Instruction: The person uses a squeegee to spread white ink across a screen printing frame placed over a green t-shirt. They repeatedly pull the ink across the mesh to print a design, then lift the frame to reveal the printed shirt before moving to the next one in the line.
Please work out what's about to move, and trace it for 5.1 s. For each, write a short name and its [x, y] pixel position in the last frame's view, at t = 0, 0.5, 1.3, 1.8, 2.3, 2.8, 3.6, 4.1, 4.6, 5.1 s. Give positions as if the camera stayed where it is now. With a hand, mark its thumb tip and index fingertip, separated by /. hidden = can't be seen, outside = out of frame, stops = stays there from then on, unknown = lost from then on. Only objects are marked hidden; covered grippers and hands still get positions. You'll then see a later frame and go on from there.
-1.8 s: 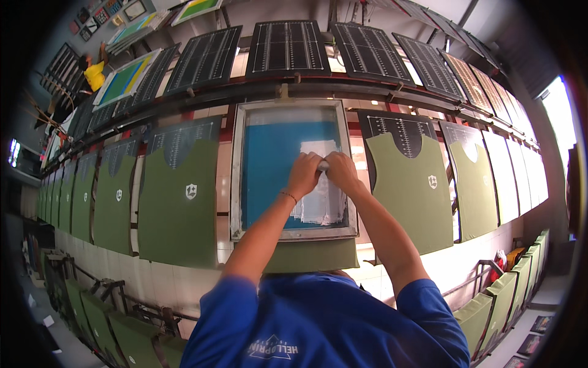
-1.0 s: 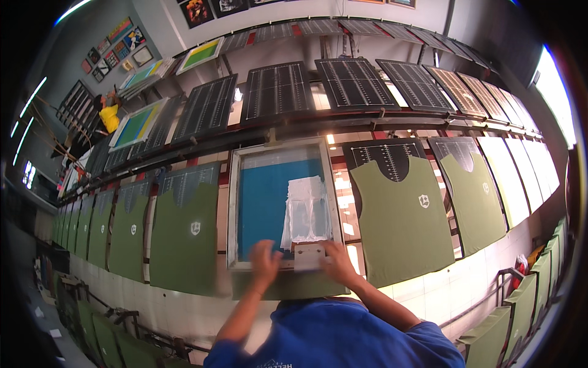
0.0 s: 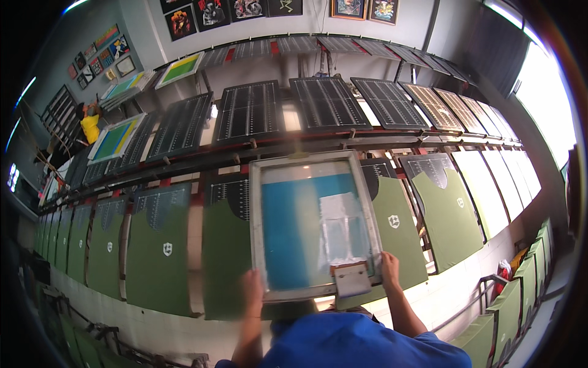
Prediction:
metal printing frame with blue mesh: [314, 225] [364, 215] [359, 213] [361, 212] [368, 212] [363, 211] [362, 211] [370, 211] stops
metal-handled squeegee: [351, 279] [351, 279] [351, 279] [351, 279] [397, 252] [385, 199] [389, 208] [396, 256] [390, 217] [384, 214]
left hand: [256, 269]/[259, 274] [314, 256]/[313, 260] [299, 263]/[305, 263] [305, 260]/[304, 260] [392, 273]/[395, 278] [388, 266]/[394, 272] [388, 266]/[394, 273] [398, 267]/[392, 262] [390, 226]/[393, 217] [385, 223]/[388, 215]
right hand: [383, 253]/[377, 255] [419, 235]/[415, 238] [412, 234]/[408, 237] [410, 230]/[405, 231] [407, 259]/[402, 250] [395, 203]/[392, 199] [399, 210]/[394, 206] [407, 258]/[401, 251] [401, 221]/[395, 218] [395, 217]/[389, 215]

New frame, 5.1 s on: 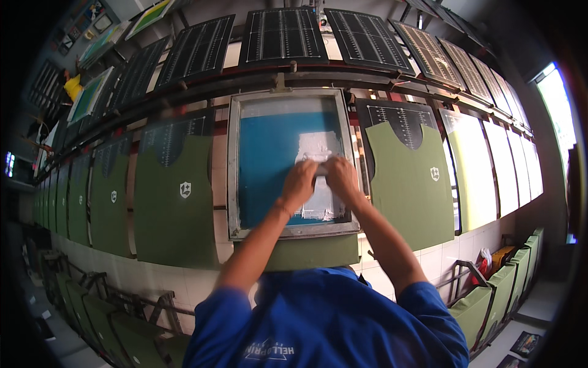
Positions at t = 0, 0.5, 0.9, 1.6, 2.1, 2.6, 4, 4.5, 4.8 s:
metal printing frame with blue mesh: [291, 162] [291, 162] [291, 162] [291, 162] [290, 157] [366, 161] [400, 159] [407, 157] [409, 158]
metal-handled squeegee: [320, 167] [324, 221] [320, 157] [380, 217] [380, 217] [380, 217] [380, 217] [380, 217] [390, 209]
left hand: [313, 180]/[318, 170] [315, 232]/[321, 220] [313, 166]/[316, 157] [265, 212]/[254, 204] [225, 201]/[226, 205] [299, 210]/[298, 215] [337, 203]/[334, 204] [364, 199]/[359, 199] [424, 225]/[425, 231]
right hand: [332, 173]/[325, 169] [334, 225]/[327, 218] [331, 161]/[326, 159] [344, 216]/[349, 204] [351, 191]/[350, 188] [422, 197]/[417, 194] [443, 183]/[438, 183] [442, 182]/[444, 180] [436, 222]/[436, 207]

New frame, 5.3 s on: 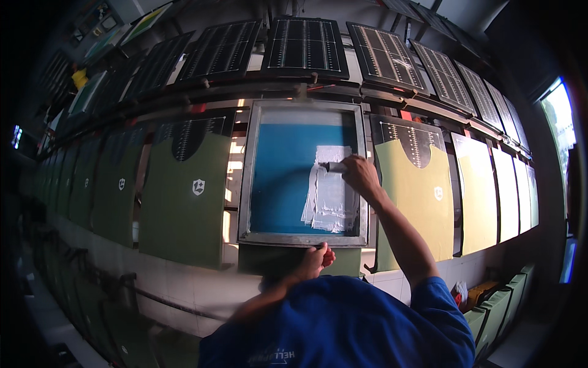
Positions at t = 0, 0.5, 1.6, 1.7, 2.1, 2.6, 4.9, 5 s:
metal printing frame with blue mesh: [305, 171] [305, 172] [307, 173] [307, 173] [307, 173] [307, 173] [418, 174] [416, 174]
metal-handled squeegee: [339, 167] [335, 223] [332, 167] [333, 166] [328, 234] [335, 172] [443, 224] [443, 224]
left hand: [325, 243]/[329, 250] [327, 247]/[328, 259] [328, 177]/[334, 171] [329, 176]/[335, 171] [324, 246]/[330, 235] [328, 180]/[333, 176] [367, 207]/[356, 201] [363, 208]/[355, 202]
right hand: [347, 172]/[344, 167] [341, 231]/[338, 223] [342, 175]/[340, 173] [343, 175]/[341, 172] [338, 241]/[334, 234] [342, 178]/[339, 176] [451, 203]/[446, 209] [449, 204]/[445, 208]

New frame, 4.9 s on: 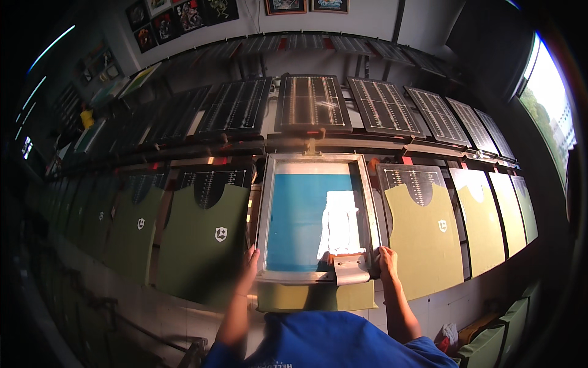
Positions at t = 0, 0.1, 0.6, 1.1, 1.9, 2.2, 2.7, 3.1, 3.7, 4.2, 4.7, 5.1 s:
metal-handled squeegee: [350, 269] [350, 269] [350, 269] [350, 269] [347, 228] [346, 211] [345, 265] [345, 225] [344, 214] [343, 264] [342, 244] [338, 270]
left hand: [255, 249]/[254, 245] [253, 250]/[253, 246] [247, 255]/[252, 254] [262, 253]/[259, 251] [338, 280]/[345, 288] [339, 281]/[345, 289] [337, 278]/[334, 268] [339, 231]/[342, 226] [337, 219]/[341, 216] [336, 268]/[343, 258] [335, 250]/[342, 240] [327, 279]/[325, 266]
right hand: [380, 244]/[375, 252] [379, 245]/[375, 251] [375, 251]/[373, 251] [376, 247]/[378, 249] [353, 233]/[352, 228] [352, 217]/[350, 211] [353, 269]/[349, 260] [353, 232]/[349, 225] [351, 220]/[347, 216] [353, 263]/[348, 257] [351, 248]/[346, 240] [344, 286]/[341, 270]

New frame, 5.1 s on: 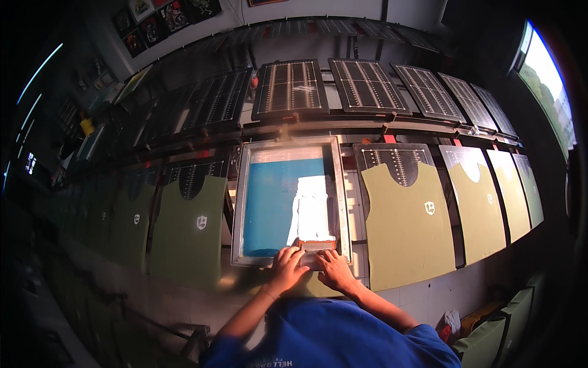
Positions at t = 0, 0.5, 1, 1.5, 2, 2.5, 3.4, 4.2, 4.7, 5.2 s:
metal printing frame with blue mesh: [290, 200] [293, 200] [359, 201] [409, 194] [404, 193] [396, 196] [403, 194] [405, 194] [411, 192] [411, 192]
metal-handled squeegee: [316, 254] [441, 238] [441, 238] [441, 238] [441, 238] [441, 238] [432, 231] [426, 237] [423, 200] [416, 197]
left hand: [301, 263]/[298, 250] [238, 234]/[239, 235] [293, 244]/[294, 246] [350, 233]/[346, 239] [349, 235]/[340, 237] [330, 245]/[328, 245] [424, 255]/[428, 261] [425, 255]/[421, 258] [428, 203]/[430, 200] [424, 199]/[427, 196]
right hand: [320, 271]/[316, 254] [348, 238]/[343, 243] [419, 241]/[412, 248] [454, 224]/[449, 230] [449, 221]/[444, 226] [443, 226]/[439, 227] [439, 235]/[436, 228] [435, 240]/[431, 231] [433, 203]/[429, 198] [431, 198]/[427, 195]

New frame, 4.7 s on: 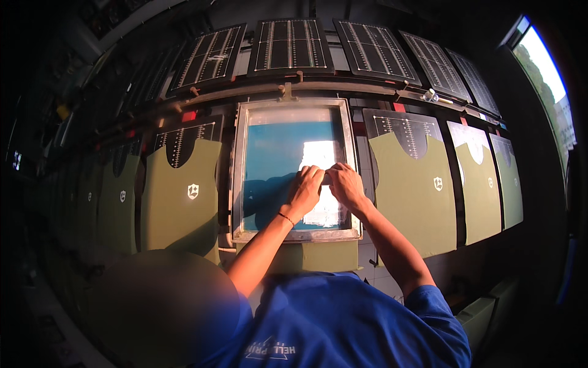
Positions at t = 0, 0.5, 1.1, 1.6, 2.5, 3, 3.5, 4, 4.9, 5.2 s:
metal printing frame with blue mesh: [295, 167] [295, 167] [295, 167] [295, 167] [303, 166] [346, 169] [412, 168] stops
metal-handled squeegee: [326, 177] [325, 172] [324, 203] [322, 211] [428, 216] stops
left hand: [318, 183]/[321, 179] [317, 177]/[320, 173] [314, 212]/[320, 201] [314, 223]/[320, 210] [234, 199]/[232, 205] [271, 215]/[268, 216] [354, 201]/[350, 203] [356, 205]/[351, 206] [373, 207]/[371, 205] [424, 231]/[424, 236]
right hand: [333, 182]/[329, 176] [332, 176]/[328, 171] [329, 206]/[326, 201] [329, 220]/[326, 208] [353, 209]/[348, 210] [407, 216]/[399, 221] [454, 203]/[449, 208] [454, 198]/[450, 205] [447, 198]/[446, 198] [439, 228]/[440, 213]

